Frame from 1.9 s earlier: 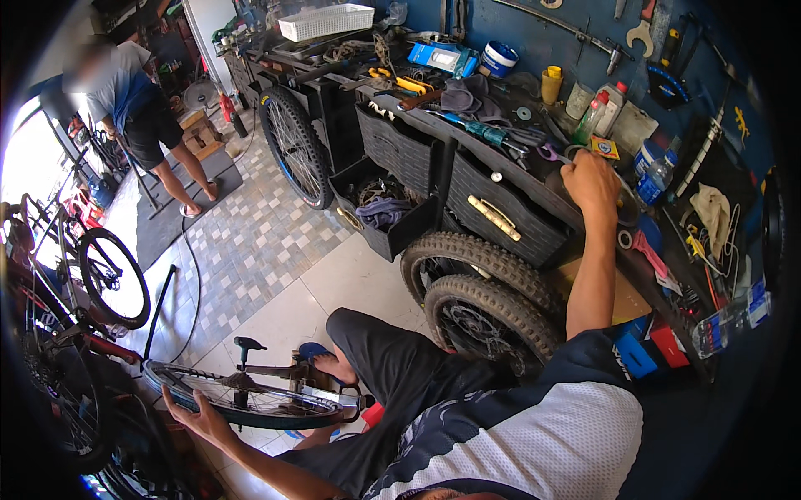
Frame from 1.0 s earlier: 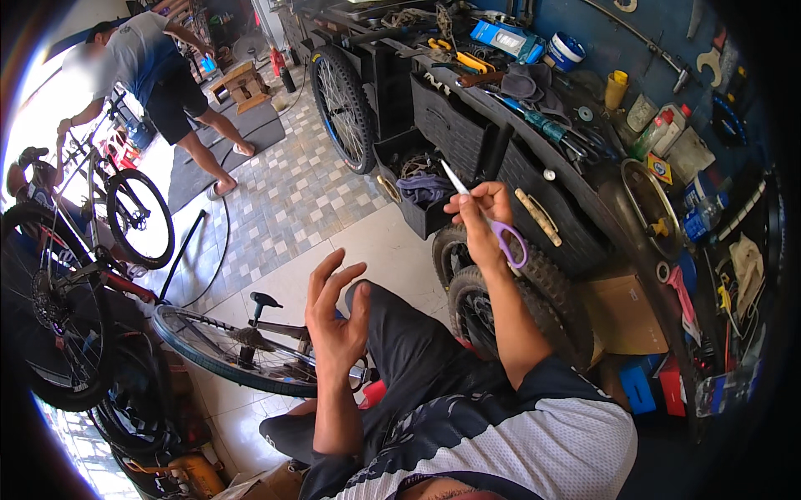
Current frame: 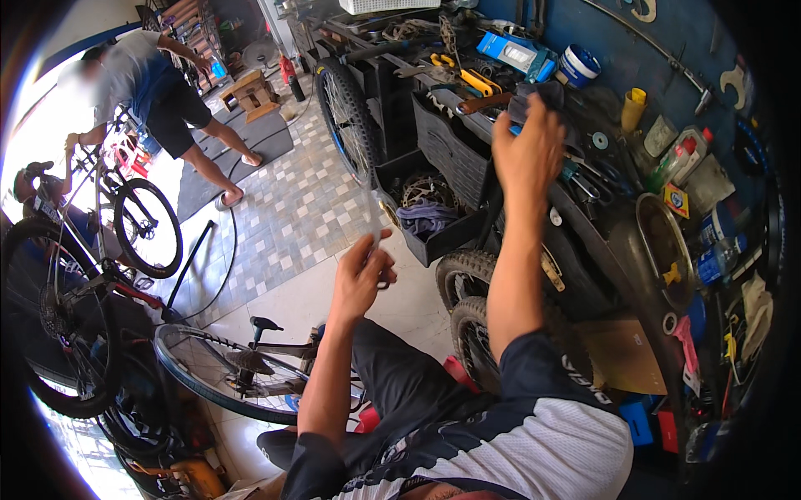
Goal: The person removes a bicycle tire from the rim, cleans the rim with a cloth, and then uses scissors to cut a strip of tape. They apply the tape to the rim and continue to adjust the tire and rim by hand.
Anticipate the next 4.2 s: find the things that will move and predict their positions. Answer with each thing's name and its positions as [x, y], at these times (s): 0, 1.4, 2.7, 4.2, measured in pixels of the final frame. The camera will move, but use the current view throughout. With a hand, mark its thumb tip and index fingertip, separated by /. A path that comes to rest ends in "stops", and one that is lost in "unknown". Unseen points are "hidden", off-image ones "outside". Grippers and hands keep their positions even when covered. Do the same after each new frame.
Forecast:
purple-handled scissor blade: [374, 235] [487, 138] [315, 280] [327, 312]
dark grey cloth: [532, 102] [492, 93] hidden hidden
left hand: [382, 250]/[388, 233] [486, 170]/[479, 174] [184, 392]/[180, 381] [354, 420]/[337, 409]
right hand: [504, 120]/[527, 103] [491, 75]/[489, 85] [304, 302]/[300, 296] [322, 332]/[319, 328]

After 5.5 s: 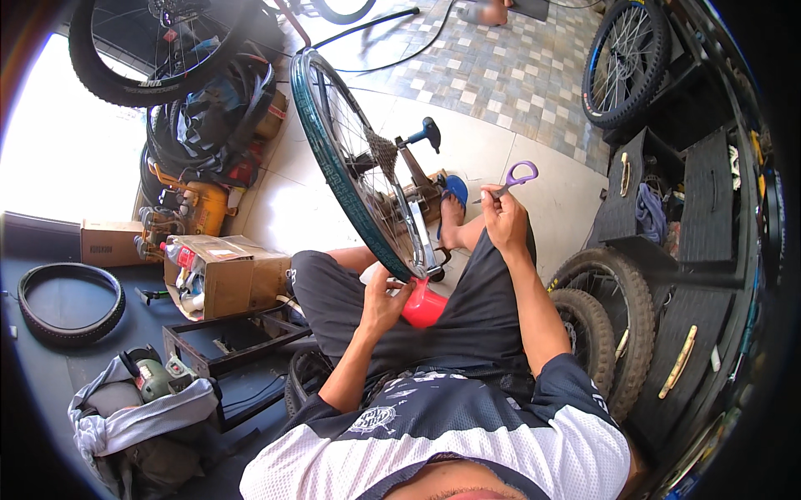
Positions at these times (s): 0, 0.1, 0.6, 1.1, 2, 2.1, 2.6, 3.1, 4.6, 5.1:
purple-handled scissor blade: [508, 184] [509, 186] [511, 184] [506, 184] [501, 184] [497, 183] [499, 183] [497, 183] [531, 175] [444, 144]
bicycle wheel with teal rim tape: [359, 169] [361, 166] [360, 173] [352, 174] [355, 175] [353, 175] [352, 170] [351, 169] [348, 174] [340, 169]
left hand: [411, 283]/[405, 261] [405, 280]/[401, 258] [330, 218]/[335, 198] [344, 205]/[358, 194] [334, 175]/[338, 161] [330, 174]/[335, 160] [347, 179]/[332, 156] [340, 165]/[335, 167] [340, 169]/[330, 142] [357, 191]/[343, 158]
right hand: [485, 194]/[486, 190] [485, 195]/[485, 190] [487, 192]/[488, 187] [487, 194]/[486, 190] [482, 197]/[483, 193] [481, 197]/[482, 193] [479, 197]/[481, 193] [479, 196]/[480, 191] [506, 175]/[505, 169] [374, 173]/[379, 151]

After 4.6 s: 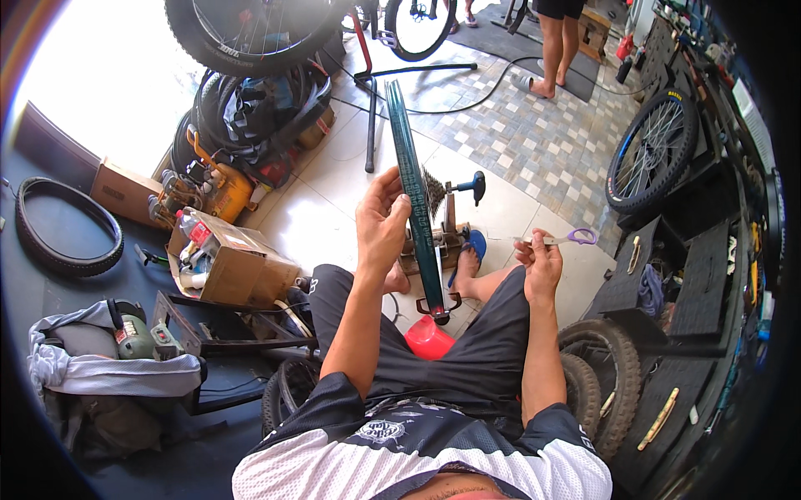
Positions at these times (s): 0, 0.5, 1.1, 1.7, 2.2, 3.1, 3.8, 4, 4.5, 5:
purple-handled scissor blade: [557, 240] [514, 196] [497, 209] [507, 215] [508, 224] [494, 235] [478, 265] [465, 274] [458, 262] [457, 202]
bicycle wheel with teal rim tape: [414, 200] [419, 193] [427, 189] [432, 189] [439, 188] [439, 190] [436, 186] [432, 187] [426, 194] [417, 189]
left hand: [407, 194]/[402, 167] [418, 217]/[410, 185] [428, 225]/[415, 188] [431, 235]/[416, 197] [432, 237]/[413, 200] [428, 245]/[412, 214] [428, 239]/[412, 210] [426, 239]/[412, 211] [417, 240]/[408, 216] [397, 230]/[398, 211]
right hand: [536, 236]/[535, 231] [448, 205]/[457, 187] [434, 210]/[441, 200] [441, 217]/[447, 207] [447, 218]/[452, 207] [433, 222]/[435, 212] [448, 248]/[436, 230] [445, 246]/[426, 225] [417, 236]/[424, 226] [421, 210]/[433, 199]

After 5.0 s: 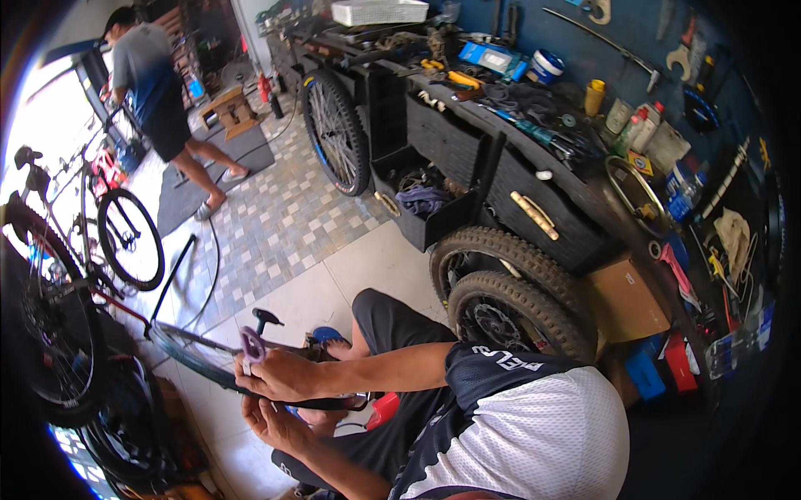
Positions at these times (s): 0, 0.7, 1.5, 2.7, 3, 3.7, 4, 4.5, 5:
purple-handled scissor blade: [250, 350] [532, 70] hidden hidden hidden hidden hidden hidden hidden
bicycle wheel with teal rim tape: [238, 369] [256, 364] [256, 359] [229, 362] stops
dark grey cloth: [519, 99] [519, 99] [506, 95] [553, 72] stops
wrench with blue wrapped handle: [531, 130] [531, 130] [531, 130] [531, 130] [532, 113] [546, 91] [547, 80] stops
adjustable wrench with brown handle: [466, 95] [466, 95] [466, 95] [466, 95] [466, 95] [498, 89] [510, 81] stops
small tubeless valve stem: hidden hidden hidden hidden hidden hidden hidden [540, 121] [519, 57]
left hand: [259, 402]/[247, 392] [201, 379]/[193, 380] [182, 379]/[181, 383] [170, 345]/[146, 355] [287, 227]/[279, 213] [490, 110]/[491, 107] [507, 72]/[506, 68] [497, 116]/[487, 109] [486, 96]/[480, 92]
right hand: [243, 380]/[241, 366] [552, 108]/[565, 112] [521, 112]/[517, 101] [527, 149]/[549, 140] [542, 130]/[554, 131] [543, 109]/[549, 101] [531, 136]/[535, 130] [542, 128]/[548, 124] [521, 60]/[531, 65]

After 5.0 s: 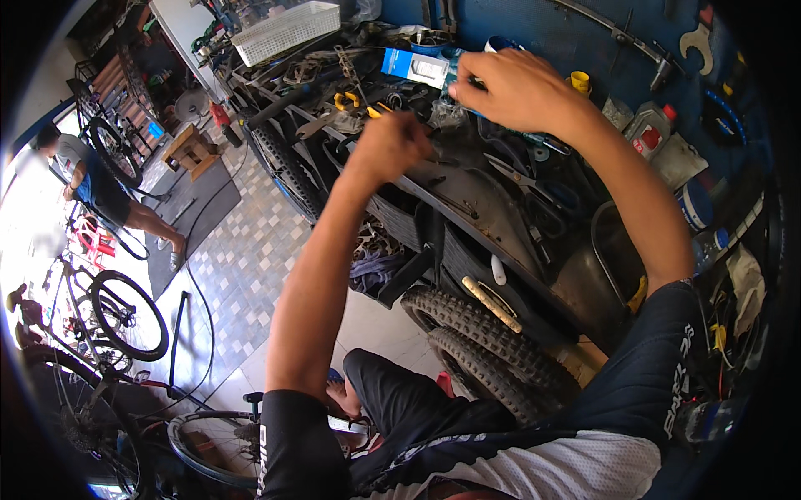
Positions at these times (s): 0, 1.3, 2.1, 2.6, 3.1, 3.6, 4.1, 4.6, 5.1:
small tubeless valve stem: [456, 85] [187, 354] [245, 472] [250, 467] [261, 491] [279, 464] [246, 447] [217, 430] [229, 474]
left hand: [419, 145]/[412, 136] [188, 364]/[185, 352] [235, 481]/[236, 473] [258, 473]/[245, 468] [257, 494]/[250, 487] outside outside/[259, 499] [232, 459]/[229, 456] [262, 459]/[272, 458]
right hand: [457, 92]/[478, 91] [194, 360]/[196, 348] [250, 473]/[250, 468] [254, 466]/[253, 462] [262, 489]/[260, 486] [277, 465]/[279, 456] [318, 327]/[309, 315] [221, 433]/[212, 428] [226, 471]/[220, 468]

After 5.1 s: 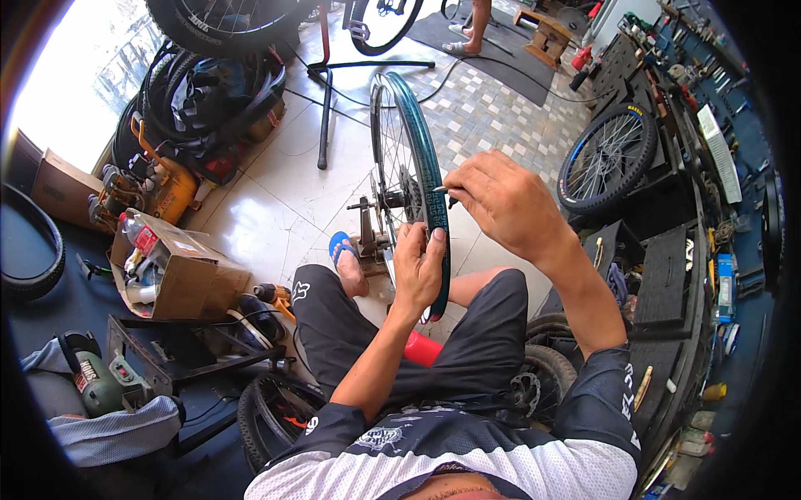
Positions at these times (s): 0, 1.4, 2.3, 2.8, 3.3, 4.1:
left hand: [441, 231]/[433, 239] [452, 240]/[443, 240] [450, 247]/[442, 248] [450, 262]/[441, 263] [449, 271]/[443, 262] [421, 308]/[396, 261]
right hand: [459, 192]/[457, 180] [446, 208]/[448, 194] [444, 211]/[451, 201] [449, 222]/[439, 208] [442, 231]/[436, 218] [439, 322]/[432, 304]

